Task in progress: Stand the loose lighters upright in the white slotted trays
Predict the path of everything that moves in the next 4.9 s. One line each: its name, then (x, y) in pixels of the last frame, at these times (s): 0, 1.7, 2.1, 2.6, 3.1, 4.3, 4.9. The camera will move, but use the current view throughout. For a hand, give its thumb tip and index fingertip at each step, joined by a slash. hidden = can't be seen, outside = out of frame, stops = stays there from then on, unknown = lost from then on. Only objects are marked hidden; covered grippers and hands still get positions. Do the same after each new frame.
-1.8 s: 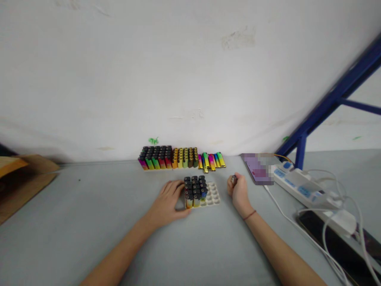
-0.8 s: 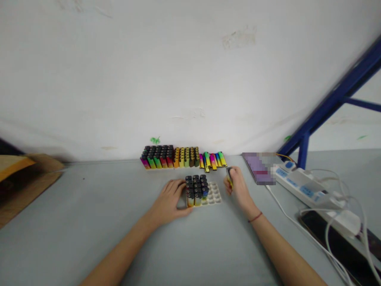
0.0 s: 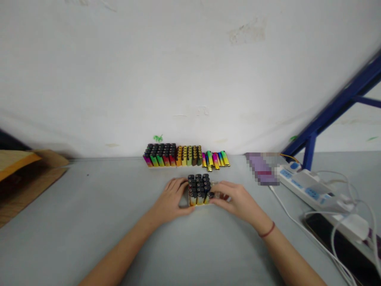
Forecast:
green and yellow lighter: (225, 158) (241, 177) (243, 177) (222, 191) (213, 182) (213, 177) (213, 177)
red and yellow lighter: hidden (227, 161) (227, 161) (227, 161) (227, 161) (232, 169) (239, 175)
right hand: (211, 201)/(211, 195) (243, 166)/(240, 181) (244, 169)/(242, 180) (222, 191)/(220, 191) (216, 182)/(211, 176) (232, 162)/(228, 166) (241, 166)/(237, 177)

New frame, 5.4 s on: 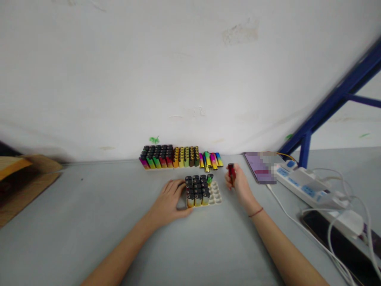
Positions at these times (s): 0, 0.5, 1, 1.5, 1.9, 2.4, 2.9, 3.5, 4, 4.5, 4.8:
red and yellow lighter: (232, 174) (214, 183) (210, 182) stops
blue and yellow lighter: (219, 160) (219, 160) (219, 160) (229, 166) (231, 171) (237, 175) (232, 176) (214, 187) stops
right hand: (233, 162)/(228, 172) (215, 184)/(211, 178) (219, 176)/(211, 170) (229, 168)/(230, 165) (229, 164)/(228, 171) (238, 168)/(235, 179) (231, 167)/(228, 173) (217, 186)/(215, 180) (220, 182)/(215, 182) (217, 160)/(215, 163) (223, 164)/(222, 166)

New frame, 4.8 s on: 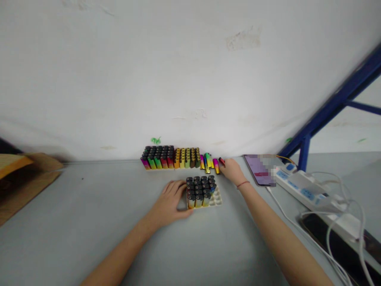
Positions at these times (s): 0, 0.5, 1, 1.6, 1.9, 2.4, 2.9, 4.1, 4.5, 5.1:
crimson and yellow lighter: (222, 162) (235, 175) (235, 179) (228, 175) (219, 190) (215, 194) (213, 192) stops
purple and yellow lighter: (217, 166) (217, 166) (217, 166) (217, 166) (217, 166) (217, 166) (217, 166) hidden hidden (232, 180)
right hand: (223, 166)/(222, 167) (235, 166)/(234, 179) (236, 169)/(234, 183) (227, 169)/(224, 172) (222, 186)/(218, 183) (218, 193)/(216, 191) (222, 172)/(217, 167) unknown

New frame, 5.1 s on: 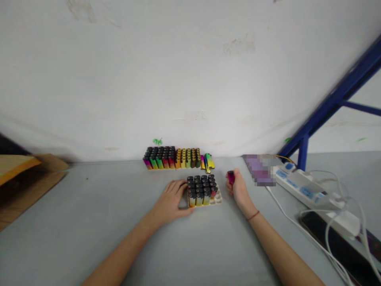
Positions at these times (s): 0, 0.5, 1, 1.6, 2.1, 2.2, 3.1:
purple and yellow lighter: (231, 179) (226, 186) (214, 195) stops
dark olive and yellow lighter: (212, 162) (212, 162) (212, 162) (214, 161) (224, 163) (229, 171) (234, 175)
right hand: (232, 169)/(227, 179) (227, 180)/(226, 180) (216, 194)/(219, 193) (213, 162)/(213, 162) (222, 160)/(222, 163) (228, 160)/(225, 170) (235, 166)/(234, 178)

